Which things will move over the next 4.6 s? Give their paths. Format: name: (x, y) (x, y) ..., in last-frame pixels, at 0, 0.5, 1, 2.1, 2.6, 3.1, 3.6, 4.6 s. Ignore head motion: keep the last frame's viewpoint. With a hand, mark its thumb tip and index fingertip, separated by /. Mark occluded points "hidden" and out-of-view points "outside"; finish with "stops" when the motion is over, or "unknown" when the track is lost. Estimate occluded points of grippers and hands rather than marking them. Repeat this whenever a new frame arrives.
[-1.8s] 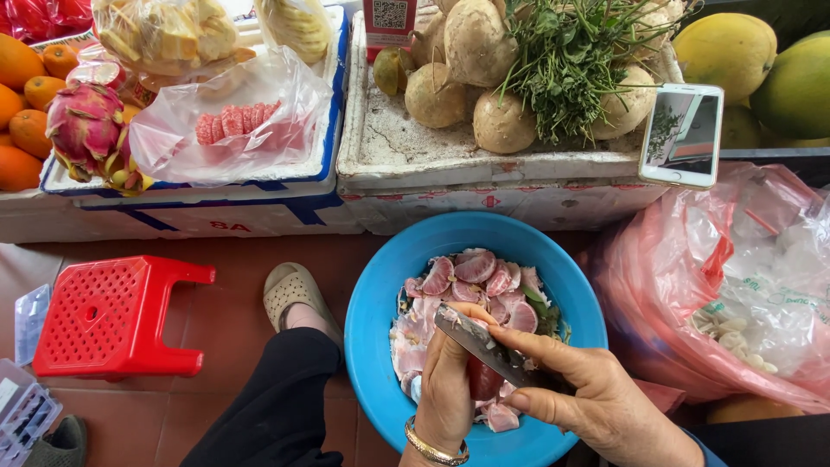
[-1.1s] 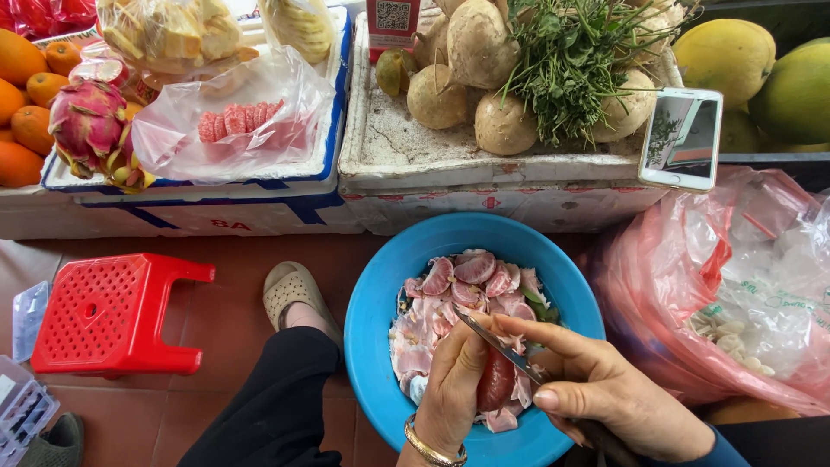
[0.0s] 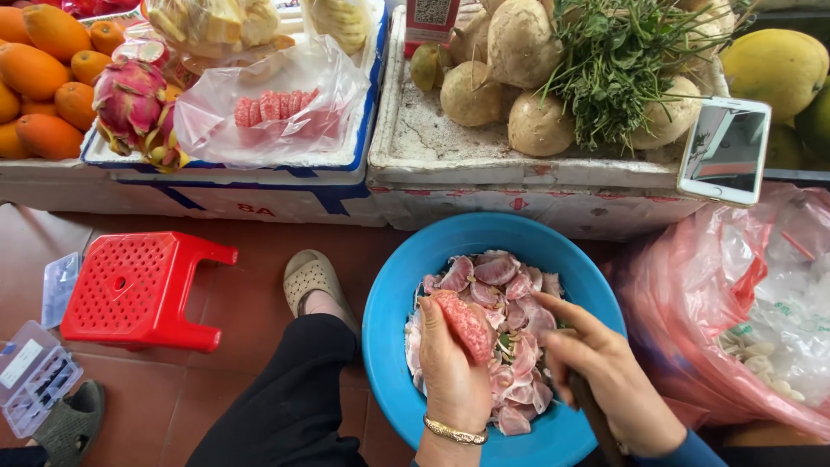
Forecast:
knife with dark wooden handle: (578, 385) (512, 392) hidden hidden hidden hidden hidden (527, 403)
pink pomelo segment: (464, 326) (462, 309) (461, 319) (283, 41) (328, 95) (314, 97) (313, 107) (313, 99)
left hand: (422, 301)/(462, 312) (421, 298)/(441, 305) (418, 301)/(445, 306) (283, 183)/(275, 148) (348, 162)/(332, 130) (356, 161)/(335, 136) (336, 161)/(327, 141) (520, 315)/(528, 318)
right hand: (540, 346)/(530, 301) (509, 407)/(512, 388) (563, 337)/(557, 335) (281, 27)/(287, 19) (323, 85)/(327, 75) (307, 89)/(310, 82) (297, 91)/(314, 80) (547, 436)/(521, 383)

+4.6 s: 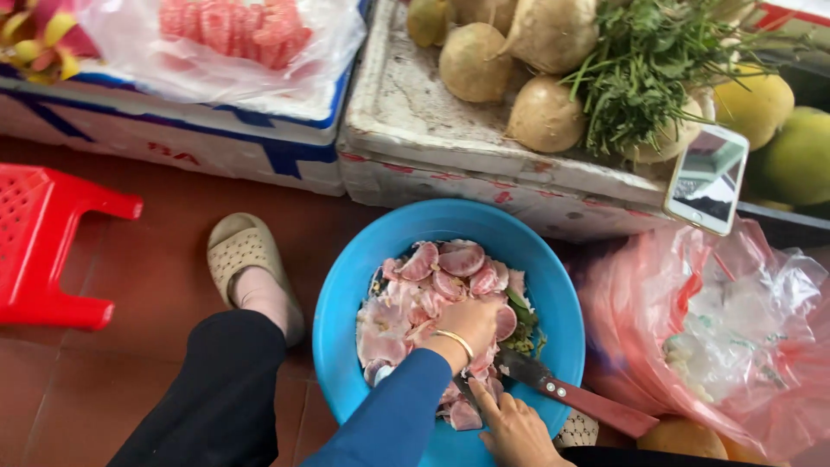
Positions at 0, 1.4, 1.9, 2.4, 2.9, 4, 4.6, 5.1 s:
knife with dark wooden handle: (476, 400) (549, 413) (543, 458) (533, 433) (534, 434) (542, 421) (603, 437) (631, 426)
pink pomelo segment: hidden (491, 396) (464, 355) (476, 351) (482, 356) (511, 381) (528, 409) (528, 420)
left hand: (484, 316)/(489, 318) (483, 405)/(465, 353) (452, 335)/(460, 317) (455, 329)/(464, 312) (461, 320)/(466, 359) (500, 335)/(492, 398) (537, 362)/(527, 363) (540, 379)/(546, 369)
right hand: (492, 431)/(472, 380) (505, 396)/(516, 319) outside/(512, 406) (521, 454)/(503, 383) (520, 454)/(504, 380) (516, 434)/(523, 354) (598, 422)/(551, 392) (631, 399)/(590, 386)

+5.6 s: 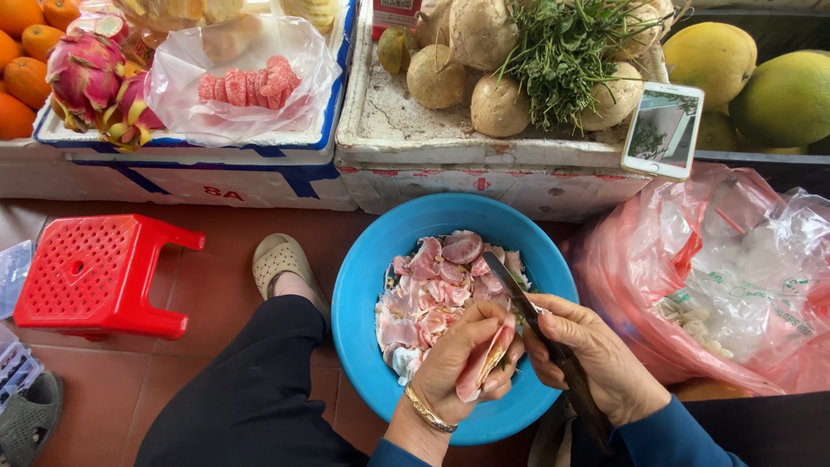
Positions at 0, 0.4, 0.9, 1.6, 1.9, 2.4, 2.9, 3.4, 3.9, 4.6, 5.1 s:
knife with dark wooden handle: (551, 344) (557, 341) (549, 373) (502, 381) (511, 369) stops
pink pomelo segment: (485, 359) (506, 333) (439, 314) (438, 313) (451, 311) (456, 306) (461, 303) (475, 306) (483, 307) (479, 312) (455, 314)
left hand: (502, 321)/(507, 323) (525, 336)/(527, 318) (409, 290)/(437, 260) (388, 301)/(434, 275) (409, 299)/(450, 278) (473, 324)/(455, 287) (481, 315)/(450, 280) (488, 321)/(470, 277) (485, 299)/(485, 274) (481, 303)/(489, 299) (432, 288)/(445, 279)
right hand: (544, 318)/(517, 306) (556, 316)/(524, 313) (518, 317)/(520, 336) (480, 334)/(488, 340) (467, 323)/(466, 319) (478, 332)/(476, 326) (492, 324)/(487, 313) (509, 308)/(502, 286) (496, 309)/(496, 312) (493, 304)/(492, 309) (485, 309)/(487, 282)

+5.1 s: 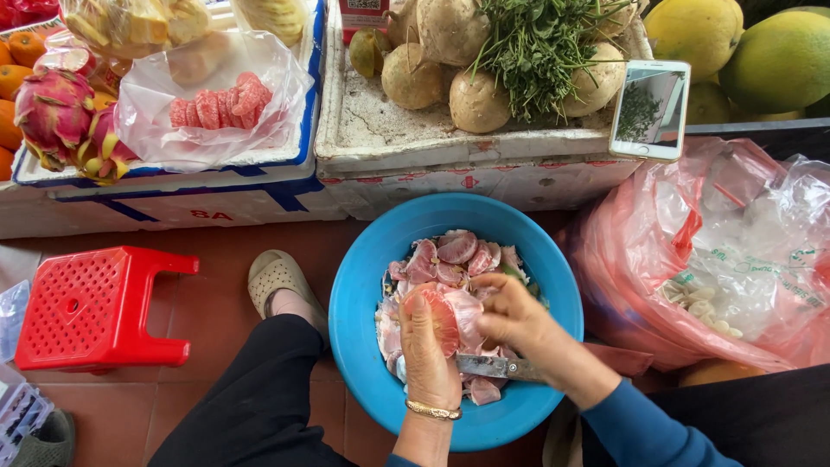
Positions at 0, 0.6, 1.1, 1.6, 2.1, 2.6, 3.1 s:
pink pomelo segment: (446, 322) (449, 321) (464, 309) (476, 313) (482, 319) stops
left hand: (419, 298)/(433, 286) (442, 299)/(449, 291) (445, 304)/(430, 302) (471, 316)/(460, 293) (474, 320)/(478, 290) (482, 310)/(488, 295) (472, 304)/(488, 294)
right hand: (476, 313)/(477, 284) (493, 301)/(502, 310) (482, 314)/(489, 315) (502, 295)/(499, 294) (501, 297)/(497, 293) (497, 302)/(494, 306) (484, 302)/(496, 307)

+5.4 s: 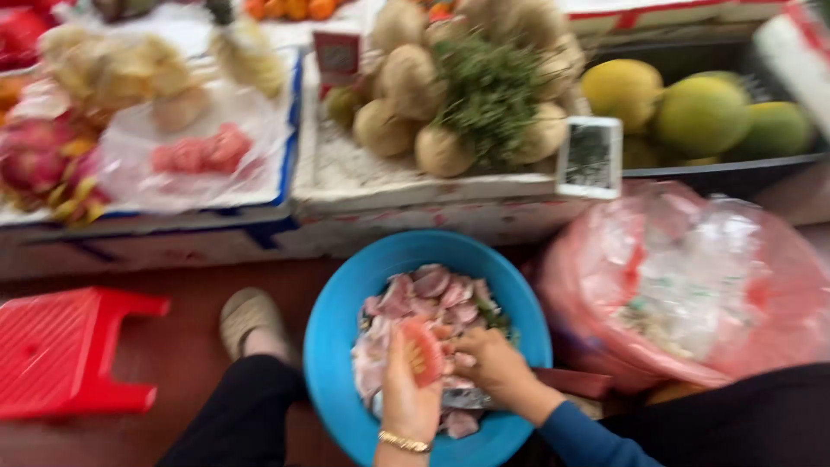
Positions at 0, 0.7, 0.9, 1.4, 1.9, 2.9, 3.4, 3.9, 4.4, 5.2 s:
pink pomelo segment: (420, 352) (435, 344) (436, 345) (432, 340) (436, 351) (428, 338) (425, 334) (428, 333) (431, 331) (421, 337)
left hand: (400, 331)/(422, 322) (429, 333)/(427, 321) (433, 334)/(429, 323) (427, 330)/(425, 320) (433, 332)/(437, 321) (420, 327)/(422, 317) (416, 325)/(417, 315) (420, 324)/(421, 314) (423, 326)/(423, 315) (409, 327)/(406, 311)
right hand: (450, 369)/(449, 348) (443, 345)/(443, 342) (447, 346)/(447, 349) (442, 349)/(444, 348) (447, 352)/(449, 354) (440, 356)/(442, 358) (434, 358)/(443, 356) (445, 351)/(444, 347) (438, 360)/(438, 361) (436, 350)/(442, 354)

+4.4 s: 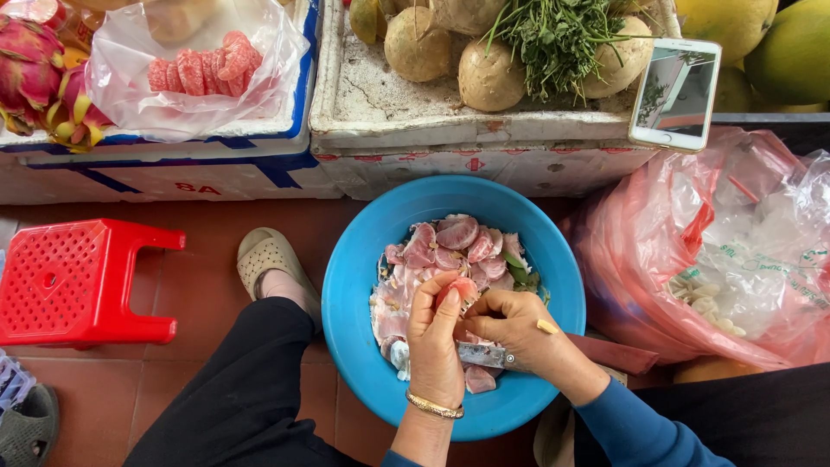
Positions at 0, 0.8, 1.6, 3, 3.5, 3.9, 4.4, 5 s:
knife with dark wooden handle: (508, 358) (508, 358) (508, 358) (508, 358) (508, 358) (494, 368) (517, 374) (482, 378)
pink pomelo segment: (462, 296) (450, 301) (443, 300) (447, 315) (440, 320) (428, 322) (412, 312) (413, 312)
left hand: (455, 291)/(456, 278) (438, 289)/(435, 272) (429, 287)/(431, 271) (413, 286)/(440, 278) (407, 286)/(438, 278) (398, 283)/(430, 280) (368, 286)/(412, 303) (373, 288)/(412, 299)
right hand: (467, 325)/(467, 326) (466, 315)/(472, 319) (482, 293)/(493, 299) (462, 324)/(467, 314) (490, 338)/(489, 298) (515, 366)/(468, 337) (499, 362)/(475, 315) (481, 399)/(465, 332)

